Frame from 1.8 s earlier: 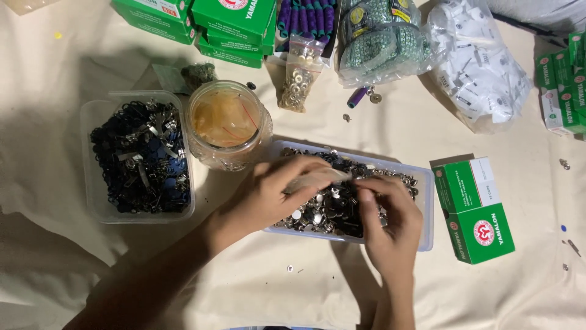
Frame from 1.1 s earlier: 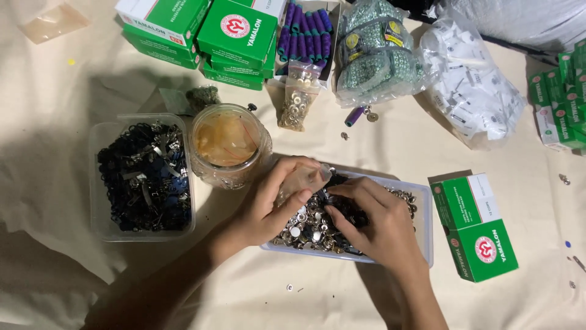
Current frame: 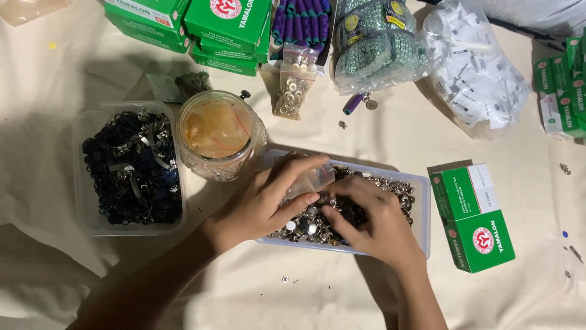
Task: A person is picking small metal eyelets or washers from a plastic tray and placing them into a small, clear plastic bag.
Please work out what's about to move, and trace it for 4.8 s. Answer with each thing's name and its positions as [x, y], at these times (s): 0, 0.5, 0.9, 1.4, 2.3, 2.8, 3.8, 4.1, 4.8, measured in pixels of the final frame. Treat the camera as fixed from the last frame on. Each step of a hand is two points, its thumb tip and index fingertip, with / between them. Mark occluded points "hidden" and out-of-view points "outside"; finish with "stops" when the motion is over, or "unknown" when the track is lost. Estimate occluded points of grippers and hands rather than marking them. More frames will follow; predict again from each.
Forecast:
small clear plastic bag: [309, 180] [309, 180] [312, 194] [310, 191] [310, 193] [308, 188] [310, 204] stops
left hand: [314, 196]/[324, 157] [310, 195]/[322, 158] [327, 220]/[336, 157] [317, 202]/[333, 156] [315, 202]/[333, 167] [317, 205]/[328, 160] [330, 221]/[335, 195] stops
right hand: [324, 209]/[326, 194] [326, 211]/[321, 195] [338, 204]/[331, 188] [329, 213]/[325, 196] [337, 198]/[334, 190] [325, 219]/[320, 213] [349, 197]/[351, 198] [343, 199]/[345, 201] [332, 211]/[332, 206]

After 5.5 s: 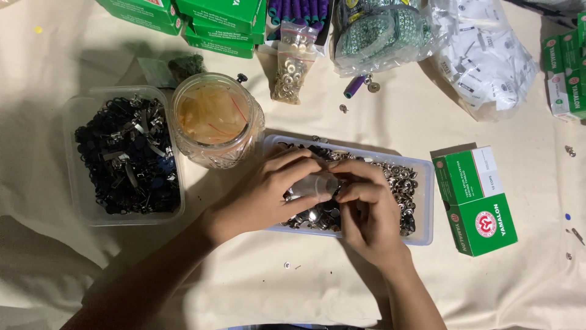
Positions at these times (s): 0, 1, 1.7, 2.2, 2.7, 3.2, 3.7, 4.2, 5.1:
small clear plastic bag: [313, 184] [307, 169] [310, 184] [309, 183] [308, 190] [309, 189] [307, 183] [290, 181] [305, 201]
left hand: [325, 198]/[327, 174] [315, 192]/[327, 133] [305, 189]/[332, 164] [312, 189]/[333, 163] [322, 189]/[327, 176] [313, 180]/[327, 171] [312, 184]/[328, 165] [316, 180]/[312, 174] [327, 196]/[330, 187]
right hand: [345, 195]/[344, 199] [333, 187]/[329, 170] [337, 185]/[329, 182] [330, 189]/[324, 181] [335, 186]/[332, 179] [358, 185]/[344, 188] [361, 187]/[333, 181] [330, 196]/[327, 189] [337, 190]/[325, 188]

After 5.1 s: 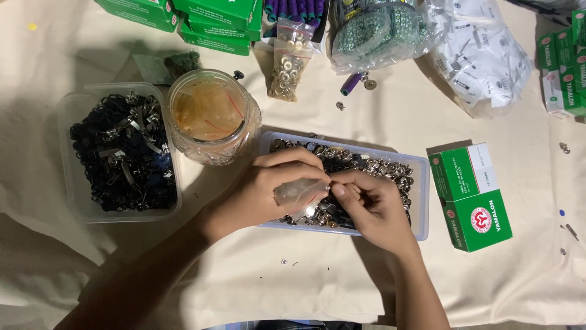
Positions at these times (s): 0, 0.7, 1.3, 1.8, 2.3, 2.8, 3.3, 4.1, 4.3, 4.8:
small clear plastic bag: [301, 196] [304, 199] [306, 198] [306, 193] [305, 194] [306, 185] [311, 182] [298, 161] [296, 159] [358, 134]
small metal eyelet: [329, 186] [327, 184] [328, 180] [332, 173] hidden hidden hidden hidden hidden hidden
left hand: [323, 192]/[326, 183] [322, 186]/[327, 182] [323, 179]/[323, 181] [321, 178]/[324, 174] [330, 198]/[325, 182] [328, 198]/[328, 164] [314, 186]/[323, 165] [314, 176]/[316, 139] [317, 174]/[319, 131] [378, 145]/[379, 132]
right hand: [334, 186]/[321, 183] [331, 187]/[321, 175] [330, 187]/[322, 175] [338, 180]/[332, 173] [325, 204]/[322, 195] [338, 199]/[327, 184] [366, 182]/[352, 158] [372, 172]/[371, 163] [377, 191]/[373, 176] [363, 173]/[349, 170]

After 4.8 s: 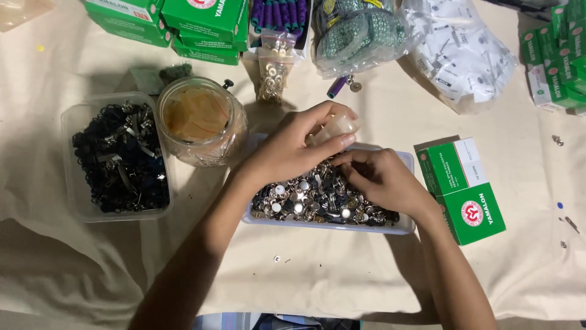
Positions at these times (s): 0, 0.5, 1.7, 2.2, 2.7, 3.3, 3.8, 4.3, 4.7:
small clear plastic bag: [332, 129] [315, 148] [319, 155] [312, 139] [317, 151] [312, 147] [318, 162] [318, 159] [319, 166]
left hand: [351, 138]/[353, 126] [334, 167]/[344, 127] [339, 172]/[345, 135] [327, 145]/[331, 124] [329, 164]/[334, 133] [331, 162]/[336, 134] [322, 172]/[336, 150] [317, 175]/[340, 141] [317, 182]/[337, 147]
right hand: [346, 168]/[333, 167] [344, 186]/[334, 157] [363, 157]/[356, 150] [330, 187]/[327, 167] [335, 182]/[329, 172] [332, 191]/[329, 168] [330, 195]/[326, 182] [338, 182]/[329, 173] [341, 181]/[333, 165]

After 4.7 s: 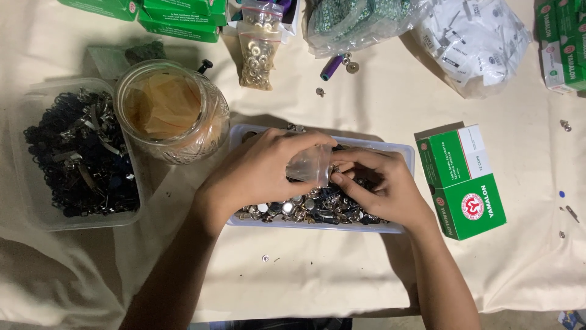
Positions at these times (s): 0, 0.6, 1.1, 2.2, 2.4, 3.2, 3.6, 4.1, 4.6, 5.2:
small clear plastic bag: [309, 164] [308, 165] [291, 135] [294, 134] [295, 135] [286, 110] [282, 111] [278, 110] [294, 131] [295, 130]
left hand: [306, 182]/[329, 143] [304, 175]/[327, 150] [321, 146]/[320, 115] [320, 147]/[320, 112] [323, 155]/[323, 107] [297, 116]/[309, 92] [290, 115]/[307, 95] [286, 111]/[299, 93] [314, 138]/[314, 115] [312, 134]/[314, 118]
right hand: [334, 179]/[325, 162] [336, 175]/[332, 158] [305, 212]/[299, 187] [304, 187]/[307, 175] [310, 184]/[305, 174] [321, 172]/[319, 158] [313, 182]/[318, 182] [289, 189]/[284, 172] [320, 171]/[322, 176] [311, 186]/[314, 176]

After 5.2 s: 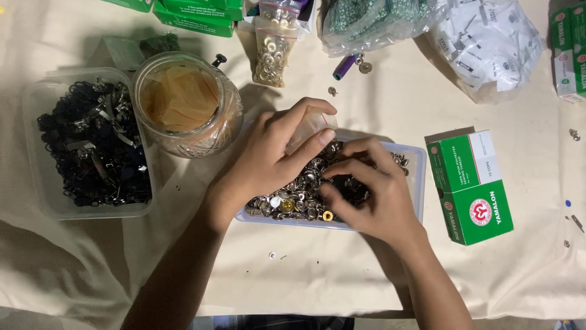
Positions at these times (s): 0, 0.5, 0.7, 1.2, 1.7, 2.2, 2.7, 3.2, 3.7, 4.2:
small clear plastic bag: [311, 128] [313, 132] [313, 131] [313, 136] [316, 148] [317, 154] [318, 148] [316, 144] [309, 143] [311, 143]
left hand: [330, 134]/[330, 118] [331, 137]/[330, 122] [332, 138]/[331, 123] [339, 153]/[337, 123] [333, 169]/[343, 135] [334, 169]/[341, 143] [338, 153]/[332, 141] [336, 149]/[335, 136] [335, 144]/[330, 137] [336, 145]/[330, 137]
right hand: [323, 186]/[326, 176] [312, 187]/[308, 181] [331, 171]/[325, 163] [322, 181]/[324, 173] [344, 161]/[333, 157] [342, 168]/[333, 152] [406, 183]/[394, 165] [375, 166]/[359, 159] [372, 178]/[359, 159] [382, 165]/[376, 166]

